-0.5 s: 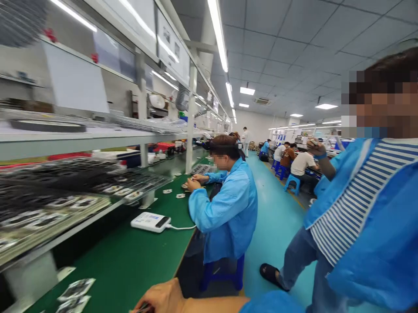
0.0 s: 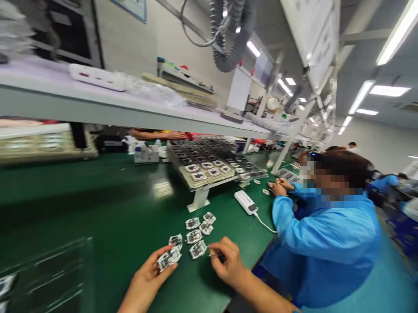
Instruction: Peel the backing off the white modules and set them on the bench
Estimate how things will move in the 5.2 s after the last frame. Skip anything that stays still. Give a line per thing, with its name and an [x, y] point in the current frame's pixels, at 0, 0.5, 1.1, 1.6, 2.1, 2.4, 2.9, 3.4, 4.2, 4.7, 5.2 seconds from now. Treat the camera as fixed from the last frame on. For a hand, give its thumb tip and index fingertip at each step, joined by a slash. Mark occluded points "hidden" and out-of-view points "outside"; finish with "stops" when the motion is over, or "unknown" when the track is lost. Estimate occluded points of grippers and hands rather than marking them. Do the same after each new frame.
metal tweezers: [215, 254] [211, 214] [197, 234] [198, 237] [185, 241] [182, 236] [188, 235] [192, 237] [192, 232] [193, 231] [192, 238]
white electronic module: [168, 258] [167, 253] [167, 261] [171, 264] [168, 263] [162, 265] [165, 265] [165, 264] [166, 265] [166, 265] [163, 269]
left hand: [181, 255]/[175, 246] [173, 254]/[173, 244] [174, 256]/[172, 252] [177, 260]/[178, 254] [170, 258]/[173, 254] [162, 257]/[167, 255] [163, 258]/[170, 256] [168, 252]/[170, 254] [173, 261]/[172, 257] [175, 262]/[173, 255] [169, 255]/[169, 258]
right hand: [212, 252]/[208, 249] [206, 210]/[202, 222] [184, 245]/[187, 245] [180, 254]/[183, 254] [167, 255]/[170, 256] [174, 244]/[180, 240] [175, 249]/[180, 245] [174, 254]/[179, 248] [175, 248]/[182, 244] [175, 245]/[182, 244] [173, 252]/[179, 250]

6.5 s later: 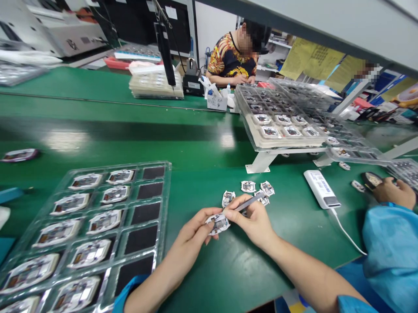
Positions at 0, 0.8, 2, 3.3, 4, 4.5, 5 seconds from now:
metal tweezers: [244, 205] [245, 204] [249, 213] [259, 194] [241, 221] [240, 219] [242, 208]
white electronic module: [217, 223] [219, 223] [202, 214] [151, 173] stops
white electronic module: [229, 198] [229, 198] [229, 198] [214, 210] [209, 221] [212, 227] [211, 222]
left hand: [216, 218]/[221, 214] [219, 224]/[225, 213] [205, 217]/[208, 199] [225, 218]/[220, 197] [217, 234]/[213, 211] [224, 238]/[215, 221] [213, 215]/[215, 212]
right hand: [224, 213]/[230, 210] [225, 213]/[231, 210] [230, 218]/[235, 216] [246, 193]/[249, 193] [222, 228]/[224, 231] [219, 226]/[223, 228] [226, 216]/[231, 212]

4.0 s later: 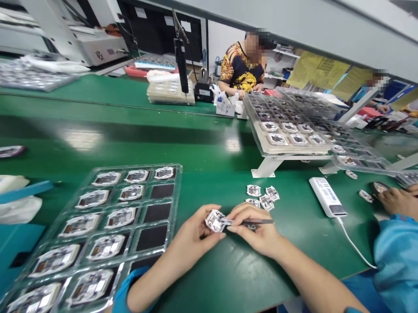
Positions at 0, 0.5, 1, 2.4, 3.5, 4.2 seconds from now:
metal tweezers: [248, 222] [247, 220] [249, 209] [251, 207] [253, 211] [248, 214]
left hand: [224, 233]/[221, 212] [231, 238]/[222, 222] [221, 214]/[223, 213] [228, 224]/[226, 215] [227, 219]/[226, 213] [221, 214]/[226, 217]
right hand: [230, 228]/[232, 230] [227, 226]/[231, 227] [234, 216]/[238, 213] [234, 214]/[238, 212] [234, 215]/[238, 216] [229, 219]/[234, 217]

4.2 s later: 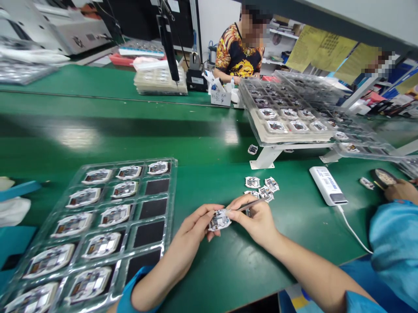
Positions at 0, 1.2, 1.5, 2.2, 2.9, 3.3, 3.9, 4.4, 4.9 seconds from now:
metal tweezers: [246, 207] [245, 203] [248, 202] [247, 220] [247, 212] [246, 206] stops
left hand: [217, 208]/[223, 210] [223, 217]/[227, 211] [225, 219]/[228, 211] [219, 215]/[224, 215] [217, 221]/[226, 213] stops
right hand: [226, 213]/[231, 211] [228, 208]/[233, 206] [230, 208]/[235, 206] [224, 222]/[223, 226] [226, 217]/[230, 218] [230, 212]/[235, 212] stops

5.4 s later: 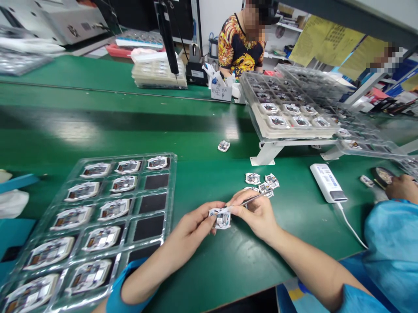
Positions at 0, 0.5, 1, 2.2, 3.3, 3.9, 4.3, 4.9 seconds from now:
metal tweezers: [246, 203] [245, 198] [252, 208] [247, 200] [254, 237] [247, 210] [242, 208] [244, 211]
white electronic module: [220, 218] [217, 214] [217, 217] [219, 219] [213, 224] [215, 223] stops
left hand: [223, 215]/[230, 211] [215, 203]/[221, 206] [218, 202]/[221, 209] [220, 204]/[222, 212] [219, 209]/[219, 217] [219, 209]/[220, 216] stops
right hand: [229, 209]/[234, 208] [232, 204]/[235, 197] [229, 210]/[233, 207] [229, 205]/[234, 204] [227, 231]/[221, 236] [227, 215]/[228, 216] [226, 216]/[229, 214] [225, 215]/[227, 217]

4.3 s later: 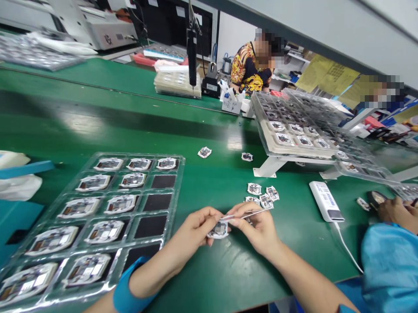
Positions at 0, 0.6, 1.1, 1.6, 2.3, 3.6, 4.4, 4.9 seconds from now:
metal tweezers: [247, 215] [248, 218] [250, 215] [250, 217] [253, 214] [258, 234] [258, 239] [262, 226]
white electronic module: [219, 229] [222, 225] [226, 222] [225, 225] [233, 223] hidden [152, 134] [151, 132]
left hand: [227, 215]/[222, 224] [226, 216]/[223, 222] [228, 218]/[227, 219] [225, 215]/[226, 218] [227, 219]/[226, 216] [168, 163]/[159, 166] [163, 143]/[157, 137] [186, 147]/[183, 143]
right hand: [232, 221]/[234, 220] [230, 220]/[231, 222] [233, 216]/[234, 218] [234, 219]/[236, 219] [233, 215]/[235, 215] [237, 231]/[242, 236] [241, 233]/[243, 240] [245, 222]/[247, 225]

